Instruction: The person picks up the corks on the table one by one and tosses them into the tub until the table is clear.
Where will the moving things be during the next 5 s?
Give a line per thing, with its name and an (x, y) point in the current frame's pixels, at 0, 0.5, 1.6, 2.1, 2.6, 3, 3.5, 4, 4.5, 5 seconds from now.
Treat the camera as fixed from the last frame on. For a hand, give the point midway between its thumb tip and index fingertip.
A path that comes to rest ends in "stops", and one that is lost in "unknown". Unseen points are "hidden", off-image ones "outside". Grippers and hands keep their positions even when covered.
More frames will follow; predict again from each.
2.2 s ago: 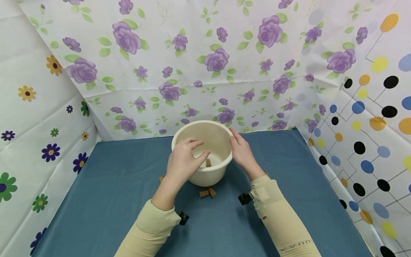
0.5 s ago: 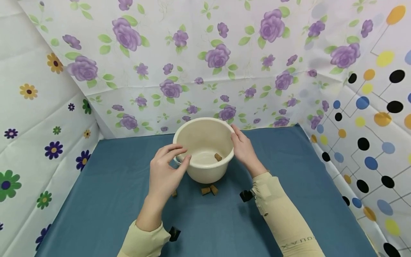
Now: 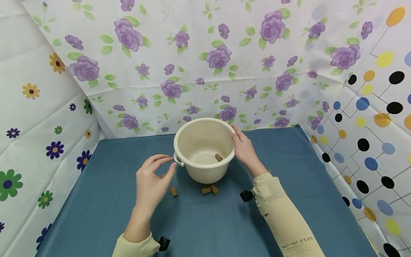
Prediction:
left hand: (173, 161) (166, 170) (160, 177) (163, 178) (164, 178) stops

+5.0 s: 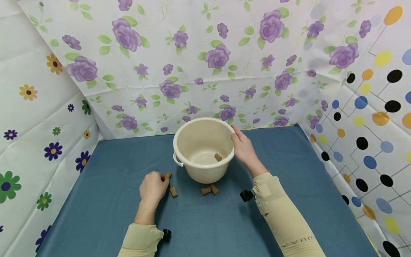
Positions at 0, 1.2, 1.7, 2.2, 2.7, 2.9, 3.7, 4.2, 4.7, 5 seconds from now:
small brown cork: (168, 175) (163, 166) (162, 162) (163, 159) (166, 157) (170, 156) (183, 154) (190, 152) (195, 151) (197, 150)
left hand: (166, 180) (161, 168) (160, 164) (161, 162) (164, 160) (168, 159) (181, 156) (188, 155) (193, 154) (195, 153)

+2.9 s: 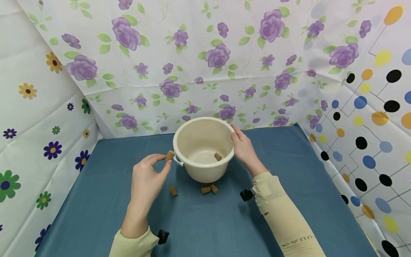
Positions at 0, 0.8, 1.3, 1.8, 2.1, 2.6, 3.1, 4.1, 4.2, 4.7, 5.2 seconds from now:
small brown cork: (170, 156) (183, 154) (190, 152) (195, 150) (197, 150) (200, 148) (203, 149) hidden hidden hidden hidden
left hand: (168, 158) (181, 156) (188, 155) (193, 153) (195, 153) (198, 151) (200, 152) (206, 151) (206, 151) (205, 151) (203, 153)

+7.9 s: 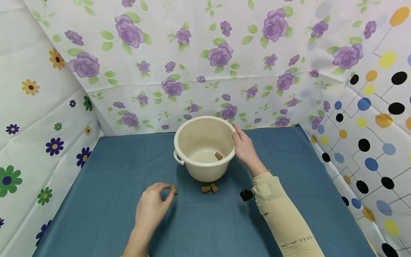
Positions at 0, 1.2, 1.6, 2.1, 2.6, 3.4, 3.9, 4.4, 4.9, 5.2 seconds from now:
small brown cork: (173, 189) (173, 189) (173, 188) (173, 189) (172, 187) (170, 188) (170, 181) (169, 174) (169, 172) (170, 170)
left hand: (172, 187) (172, 190) (172, 189) (175, 192) (173, 189) (170, 188) (169, 181) (167, 176) (168, 173) (169, 171)

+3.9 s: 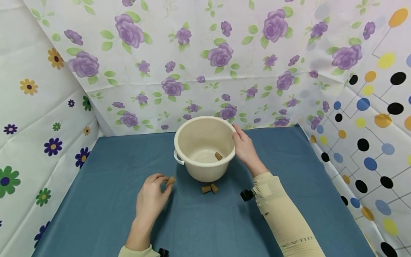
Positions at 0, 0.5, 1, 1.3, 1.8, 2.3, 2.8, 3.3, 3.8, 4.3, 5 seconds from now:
small brown cork: (170, 181) (169, 175) (169, 172) (171, 170) (176, 165) (186, 161) (199, 154) (202, 150) (204, 148) stops
left hand: (169, 182) (168, 176) (168, 173) (169, 171) (175, 166) (184, 162) (198, 155) (200, 151) (203, 150) stops

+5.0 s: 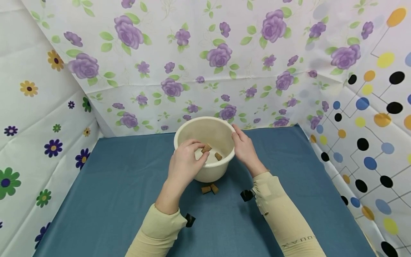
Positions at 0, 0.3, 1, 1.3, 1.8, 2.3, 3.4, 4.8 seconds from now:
small brown cork: (207, 148) (208, 148) (211, 160) hidden hidden hidden hidden hidden
left hand: (205, 149) (206, 149) (208, 148) (208, 148) (207, 148) (205, 149) (193, 161) (192, 190)

